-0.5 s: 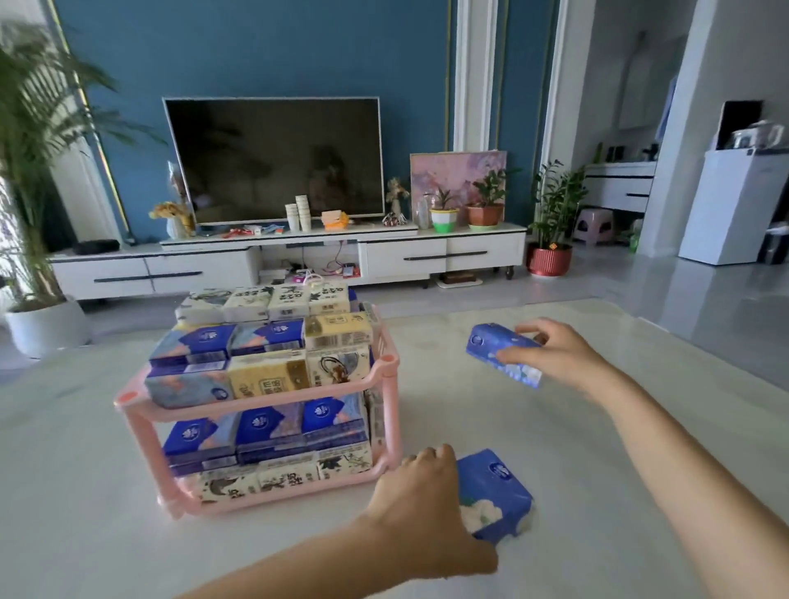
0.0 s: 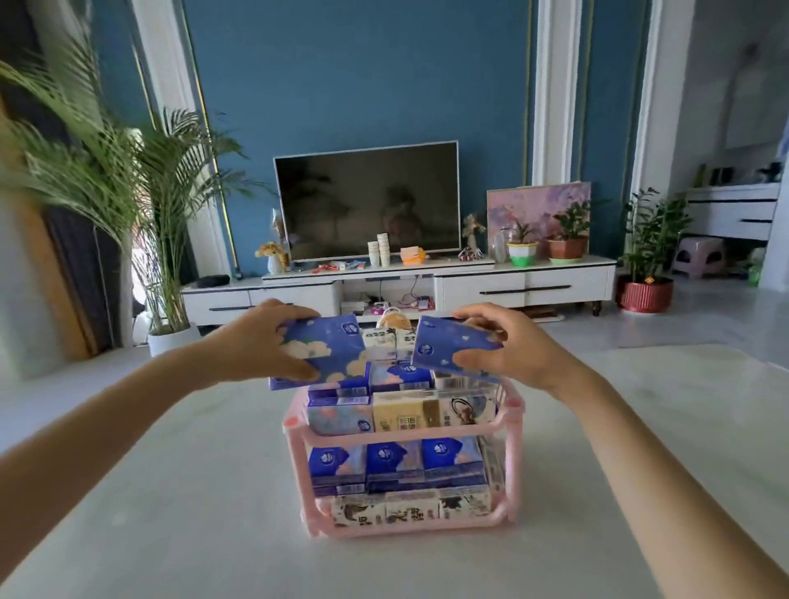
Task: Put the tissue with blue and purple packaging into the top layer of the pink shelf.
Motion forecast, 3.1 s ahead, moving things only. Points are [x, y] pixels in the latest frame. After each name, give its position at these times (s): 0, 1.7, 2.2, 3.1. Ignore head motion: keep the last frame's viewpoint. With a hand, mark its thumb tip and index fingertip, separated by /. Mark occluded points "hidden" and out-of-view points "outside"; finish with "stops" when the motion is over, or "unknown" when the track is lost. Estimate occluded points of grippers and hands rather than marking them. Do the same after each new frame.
blue tissue pack with cream cloud pattern: [318, 350] [348, 364] stops
blue-purple tissue pack with small dots: [455, 346] [432, 358] stops
pink two-tier shelf of tissue packs: [403, 438] [403, 438] [403, 441] [366, 399]
left hand: [321, 371]/[323, 312] [279, 314]/[294, 295] [279, 409]/[317, 407] [276, 370]/[290, 375]
right hand: [447, 350]/[449, 310] [592, 234]/[578, 232] [519, 381]/[476, 391] [448, 355]/[421, 366]

